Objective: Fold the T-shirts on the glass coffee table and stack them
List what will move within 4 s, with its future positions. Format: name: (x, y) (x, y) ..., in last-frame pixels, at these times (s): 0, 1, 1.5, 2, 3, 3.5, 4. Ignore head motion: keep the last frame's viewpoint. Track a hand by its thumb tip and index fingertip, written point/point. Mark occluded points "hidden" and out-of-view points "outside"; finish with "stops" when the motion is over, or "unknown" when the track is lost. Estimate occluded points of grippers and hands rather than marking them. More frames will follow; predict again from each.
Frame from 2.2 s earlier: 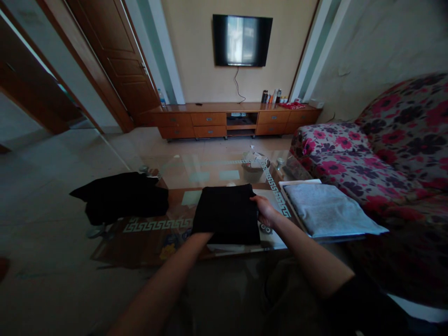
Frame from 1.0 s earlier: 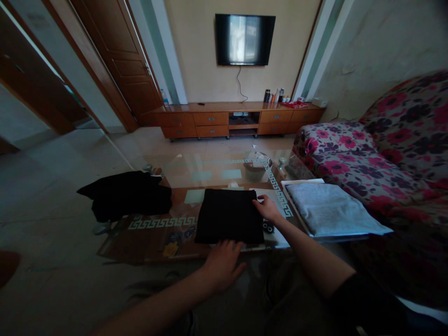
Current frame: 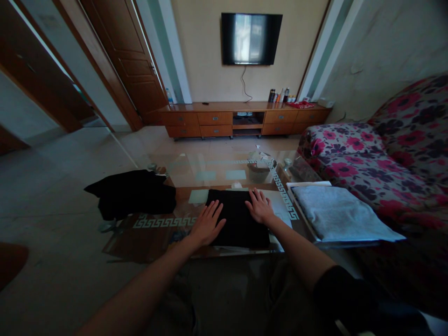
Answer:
folded plain black T-shirt: (238, 218) (236, 224) (236, 227) (240, 224) (242, 231) (242, 236) (246, 239)
left hand: (225, 220)/(223, 205) (217, 203)/(219, 205) (214, 202)/(217, 201) (211, 200)/(215, 201) (211, 202)/(214, 199) (208, 202)/(206, 210) (210, 210)/(207, 216)
right hand: (247, 202)/(250, 191) (256, 201)/(259, 195) (257, 202)/(254, 201) (262, 200)/(260, 198) (260, 200)/(259, 195) (258, 203)/(257, 200) (260, 204)/(260, 203)

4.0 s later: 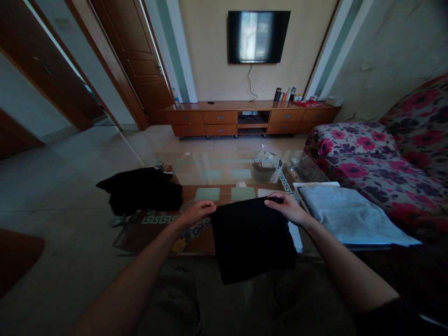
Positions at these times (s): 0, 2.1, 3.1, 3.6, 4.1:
folded plain black T-shirt: (253, 238) (255, 216) (243, 202) (244, 205) (251, 209)
left hand: (217, 208)/(214, 214) (224, 209)/(230, 207) (226, 201)/(235, 204) (247, 223)/(249, 228) (272, 269)/(270, 271)
right hand: (268, 203)/(267, 203) (279, 192)/(275, 195) (268, 196)/(268, 195) (272, 195)/(261, 202) (268, 198)/(268, 194)

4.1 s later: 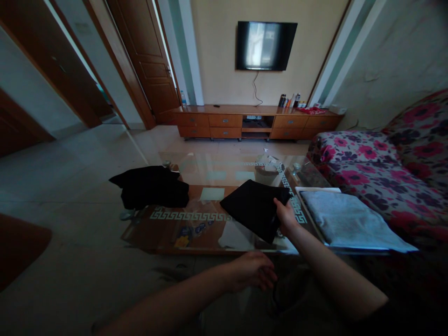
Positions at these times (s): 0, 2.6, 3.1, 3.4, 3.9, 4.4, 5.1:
folded plain black T-shirt: (255, 208) hidden hidden hidden (355, 215) stops
black T-shirt with red logo and white trim: (148, 180) (148, 180) (148, 180) (148, 180) (149, 182) (166, 171) (233, 207)
left hand: (274, 264)/(272, 267) (270, 277)/(268, 280) (272, 266)/(271, 269) (239, 206)/(240, 207) (159, 200)/(157, 191) (180, 183)/(180, 172) (223, 221)/(221, 191)

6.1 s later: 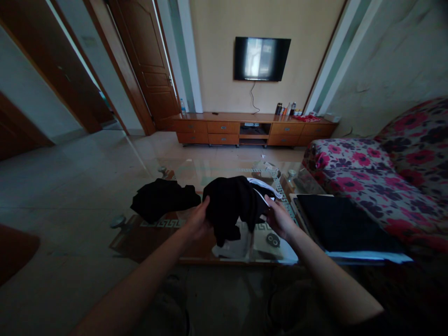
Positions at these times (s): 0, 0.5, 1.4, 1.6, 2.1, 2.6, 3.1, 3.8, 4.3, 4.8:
black T-shirt with red logo and white trim: (234, 203) (237, 214) (232, 216) (233, 215) (233, 217) (236, 220) (233, 225) (239, 229) (241, 246) (230, 261)
left hand: (213, 199)/(217, 200) (226, 222)/(224, 209) (222, 208)/(221, 212) (218, 209)/(217, 207) (218, 205)/(223, 206) (227, 229)/(226, 213) (234, 229)/(240, 220) (230, 227)/(229, 216) (225, 210)/(233, 213) (225, 219)/(232, 221)
right hand: (265, 199)/(264, 198) (254, 215)/(254, 212) (246, 220)/(253, 236) (252, 212)/(262, 225) (248, 216)/(244, 215) (257, 205)/(260, 205) (258, 218)/(254, 207) (237, 244)/(241, 257) (248, 219)/(249, 203) (244, 231)/(240, 227)

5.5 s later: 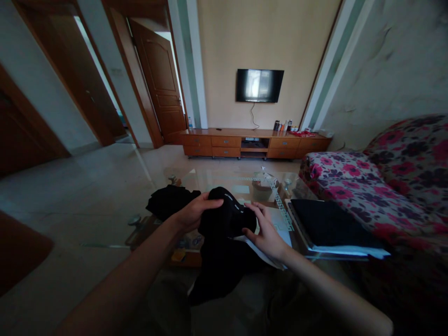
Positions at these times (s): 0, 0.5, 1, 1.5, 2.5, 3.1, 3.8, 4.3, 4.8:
black T-shirt with red logo and white trim: (224, 243) (206, 276) (234, 272) (248, 265) (227, 233) (238, 219) stops
left hand: (223, 204)/(228, 202) (221, 188)/(230, 185) (178, 209)/(179, 208) (163, 189)/(163, 193) (108, 157)/(125, 156) (158, 167)/(162, 161) (201, 184)/(198, 184) (207, 187)/(206, 183) (219, 194)/(219, 187)
right hand: (247, 230)/(246, 205) (236, 255)/(233, 212) (315, 193)/(319, 192) (363, 227)/(353, 215) (354, 179)/(351, 187) (322, 160)/(321, 166) (274, 185)/(276, 187) (267, 193)/(271, 189) (253, 195)/(254, 189)

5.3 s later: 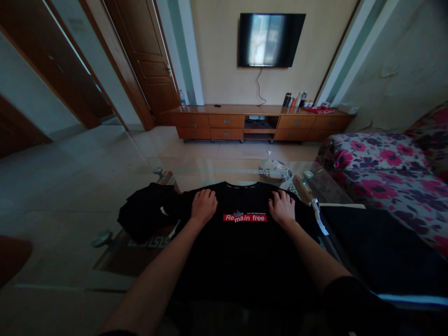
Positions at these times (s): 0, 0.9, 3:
black T-shirt with red logo and white trim: (245, 242) (248, 253) (250, 257)
left hand: (216, 198)/(216, 194) (169, 222)/(168, 217) (169, 224)/(166, 228)
right hand: (270, 200)/(272, 192) (318, 213)/(334, 212) (339, 218)/(343, 216)

